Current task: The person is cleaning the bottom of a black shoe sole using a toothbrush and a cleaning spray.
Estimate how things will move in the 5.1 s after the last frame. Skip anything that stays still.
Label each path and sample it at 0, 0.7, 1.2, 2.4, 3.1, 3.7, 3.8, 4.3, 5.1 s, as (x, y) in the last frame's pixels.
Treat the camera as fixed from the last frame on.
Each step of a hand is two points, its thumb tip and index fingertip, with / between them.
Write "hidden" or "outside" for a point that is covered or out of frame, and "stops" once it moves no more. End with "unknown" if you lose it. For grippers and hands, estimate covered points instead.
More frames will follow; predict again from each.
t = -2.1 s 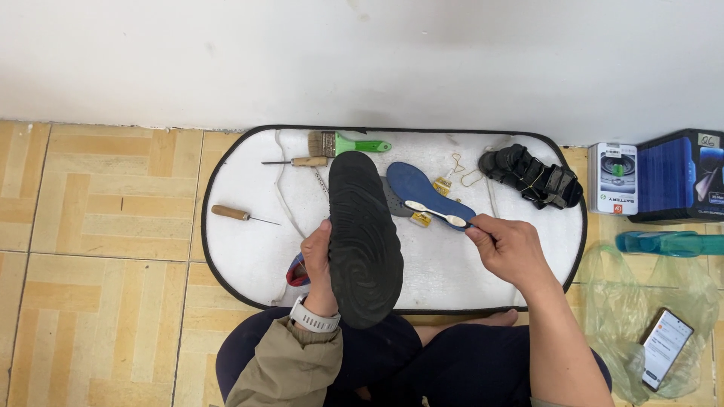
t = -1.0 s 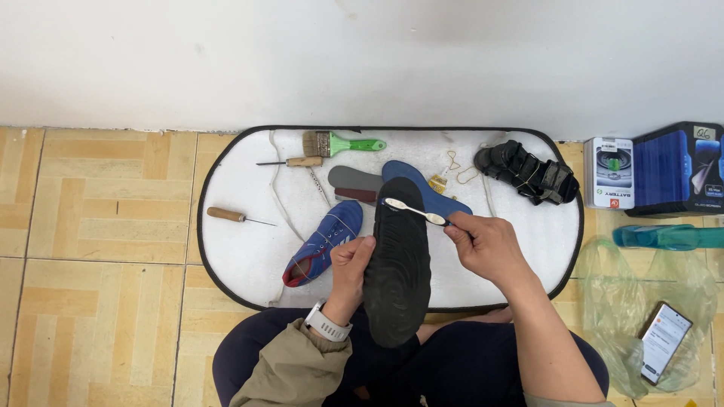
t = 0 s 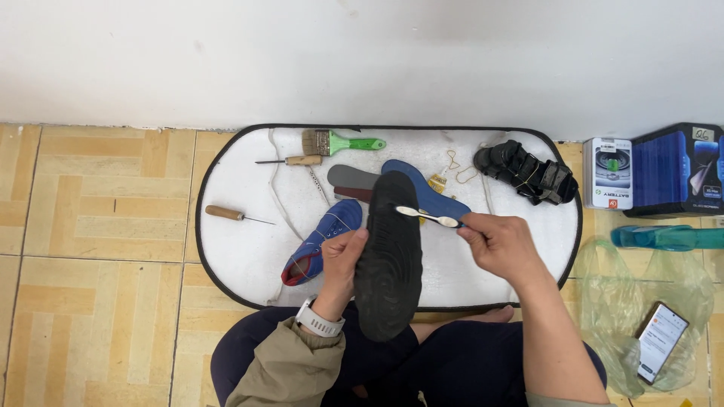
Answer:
black shoe sole: (389, 257) (380, 246) (396, 253) (373, 236) (385, 246) (384, 249) (385, 248) (384, 250) (385, 253)
blue and white toothbrush: (439, 219) (434, 230) (409, 231) (406, 235) (432, 226) (416, 233) (435, 207) (426, 234) (412, 250)
left hand: (362, 229)/(366, 251) (344, 226)/(355, 246) (363, 234)/(366, 257) (335, 223)/(343, 246) (353, 222)/(362, 237) (357, 227)/(364, 241) (359, 230)/(367, 244) (347, 222)/(371, 231) (358, 227)/(359, 248)
right hand: (458, 224)/(464, 236) (453, 232)/(464, 248) (429, 235)/(439, 252) (422, 241)/(438, 255) (449, 234)/(455, 247) (436, 236)/(444, 242) (455, 218)/(463, 222) (441, 235)/(446, 241) (435, 248)/(439, 253)

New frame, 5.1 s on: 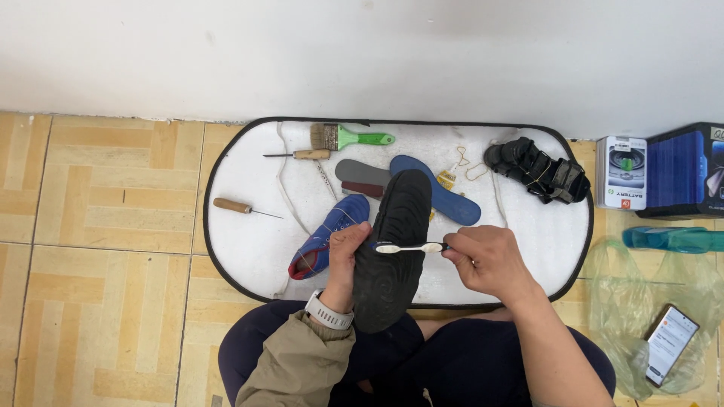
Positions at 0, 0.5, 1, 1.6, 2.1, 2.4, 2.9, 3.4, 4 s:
black shoe sole: (393, 250) (394, 252) (390, 250) (378, 243) (372, 245) (377, 239) (351, 211) (359, 222) (350, 244)
blue and white toothbrush: (423, 248) (449, 201) (465, 201) (426, 246) (456, 187) (441, 214) (455, 241) stops
blue spray bottle with white nozzle: (692, 240) (692, 240) (692, 240) (692, 240) (692, 240) (692, 240) (692, 240) (668, 226) (481, 278)
left hand: (366, 223)/(366, 244) (368, 227)/(374, 243) (360, 224)/(363, 238) (349, 222)/(355, 229) (346, 221)/(350, 229) (323, 226)/(365, 221) (362, 265)/(356, 226) (401, 266)/(392, 247) (378, 267)/(394, 255)
right hand: (445, 245)/(448, 251) (465, 214)/(470, 224) (478, 213)/(475, 219) (442, 244)/(446, 246) (470, 201)/(477, 209) (458, 225)/(455, 221) (712, 222)/outside (668, 202)/(692, 177) (478, 290)/(459, 266)

